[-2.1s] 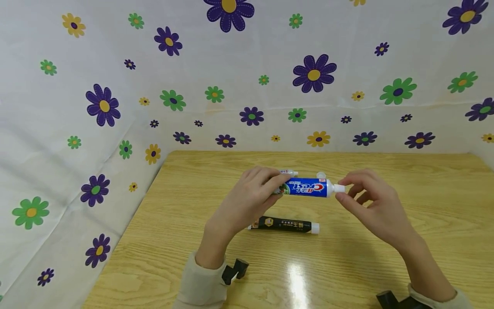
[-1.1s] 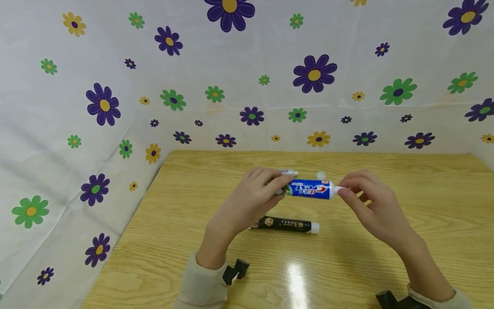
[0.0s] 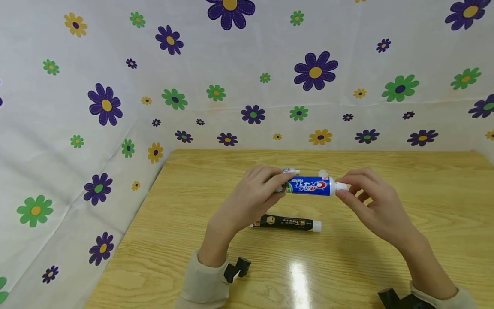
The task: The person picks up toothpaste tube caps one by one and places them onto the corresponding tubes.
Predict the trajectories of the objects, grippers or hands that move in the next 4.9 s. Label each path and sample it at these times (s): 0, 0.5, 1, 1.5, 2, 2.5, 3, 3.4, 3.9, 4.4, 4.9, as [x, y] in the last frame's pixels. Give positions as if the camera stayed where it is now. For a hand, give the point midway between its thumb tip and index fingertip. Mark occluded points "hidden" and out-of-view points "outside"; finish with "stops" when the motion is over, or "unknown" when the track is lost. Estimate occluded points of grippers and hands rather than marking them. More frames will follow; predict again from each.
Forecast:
small white Crest tube cap: [341, 187] [344, 188] [346, 191] [341, 194] [341, 195] [347, 192] [353, 191] [349, 190] [341, 188] [337, 190] [332, 192]
left hand: [280, 184] [282, 184] [284, 187] [281, 185] [269, 186] [261, 175] [264, 172] [263, 171] [260, 169] [265, 176] [262, 174]
right hand: [325, 188] [326, 188] [328, 191] [327, 195] [325, 194] [332, 190] [335, 188] [331, 185] [327, 188] [323, 191] [319, 193]

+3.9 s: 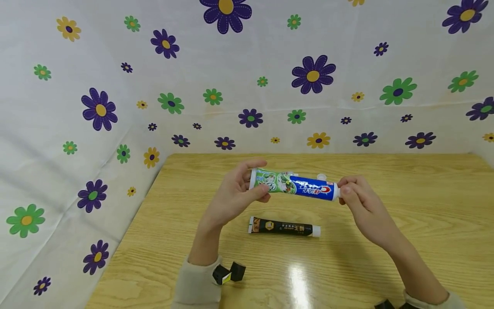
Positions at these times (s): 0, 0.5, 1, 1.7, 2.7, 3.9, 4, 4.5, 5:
blue and green Crest toothpaste tube: [293, 185] [292, 189] [289, 189] [289, 193] [287, 203] stops
small white Crest tube cap: [340, 192] [336, 195] [331, 196] [327, 199] [321, 204] stops
left hand: [258, 174] [263, 181] [260, 179] [261, 189] [258, 197] [260, 198] [259, 199] [257, 197] [261, 173]
right hand: [326, 192] [322, 196] [318, 197] [314, 199] [310, 209] [307, 201] [306, 201] [311, 201] [317, 182]

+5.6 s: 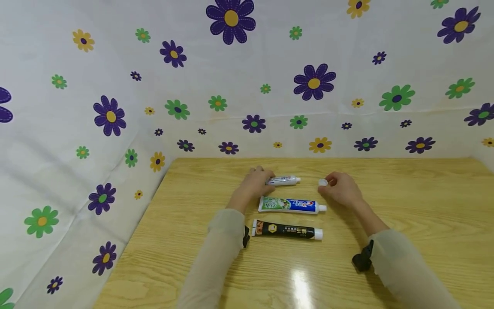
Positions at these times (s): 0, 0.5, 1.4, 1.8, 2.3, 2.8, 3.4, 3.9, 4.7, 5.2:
silver-white and green toothpaste tube: [275, 181] [271, 175] [278, 173] [284, 180] [284, 184] stops
wide white toothpaste cap: [323, 183] [333, 178] [334, 178] [331, 180] [326, 184] [328, 186] [327, 187] [326, 188] stops
left hand: [266, 181] [263, 176] [268, 175] [277, 181] [276, 186] stops
right hand: [310, 183] [319, 179] [319, 180] [316, 182] [312, 186] [312, 188] [311, 189] [310, 190] [313, 189] [311, 192]

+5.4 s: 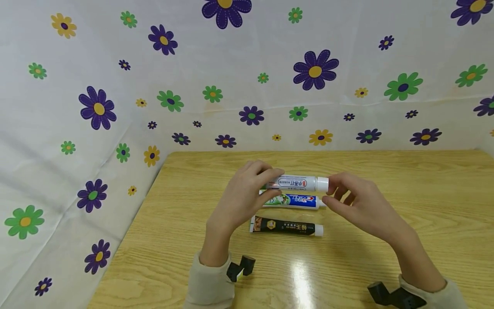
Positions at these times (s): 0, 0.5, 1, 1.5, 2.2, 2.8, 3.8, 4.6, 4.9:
silver-white and green toothpaste tube: [281, 182] [281, 182] [283, 183] [285, 185] [284, 184] [284, 185] [286, 187] [291, 181] [297, 173]
wide white toothpaste cap: [323, 185] [323, 183] [325, 184] [327, 188] [325, 186] [325, 188] [327, 191] [339, 183] [346, 177]
left hand: [273, 182] [273, 182] [275, 184] [277, 185] [275, 184] [275, 185] [277, 188] [251, 171] [257, 161]
right hand: [311, 192] [309, 198] [312, 182] [314, 183] [309, 185] [309, 191] [307, 193] [312, 182] [320, 174]

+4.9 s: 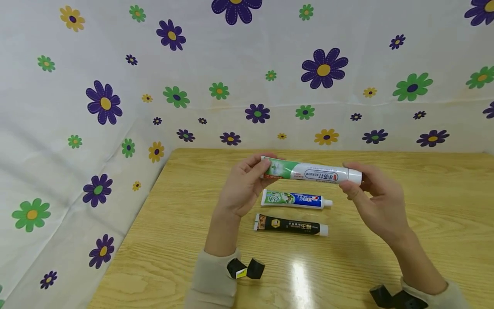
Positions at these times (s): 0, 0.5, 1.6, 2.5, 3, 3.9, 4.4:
silver-white and green toothpaste tube: [304, 172] [303, 167] [318, 173] [302, 165] [307, 165] [293, 171] [295, 175]
wide white toothpaste cap: [355, 177] [352, 172] [365, 179] [345, 171] [349, 167] [325, 172] [324, 177]
left hand: [264, 159] [262, 158] [279, 160] [267, 151] [268, 157] [262, 167] [266, 170]
right hand: [328, 173] [331, 168] [356, 181] [330, 169] [336, 162] [313, 173] [311, 177]

